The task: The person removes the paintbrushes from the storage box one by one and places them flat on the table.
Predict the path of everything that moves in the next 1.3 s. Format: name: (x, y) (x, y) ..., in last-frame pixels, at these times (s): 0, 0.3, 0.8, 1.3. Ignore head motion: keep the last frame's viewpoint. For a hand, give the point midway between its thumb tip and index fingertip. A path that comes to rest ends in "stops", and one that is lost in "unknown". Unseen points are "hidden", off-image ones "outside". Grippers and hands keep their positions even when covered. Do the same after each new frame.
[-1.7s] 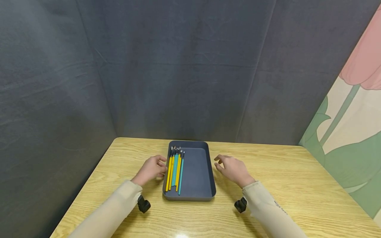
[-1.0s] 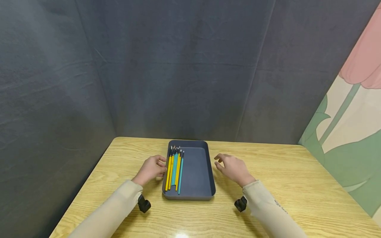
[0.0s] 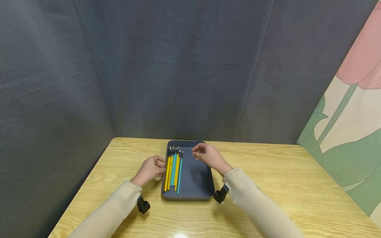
right hand: (196, 153) (192, 155) (187, 160) (186, 165)

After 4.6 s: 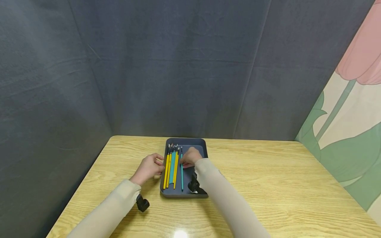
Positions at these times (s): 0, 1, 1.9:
teal paintbrush: (182, 169) (198, 154) (221, 165)
right hand: (185, 162) (203, 146) (225, 157)

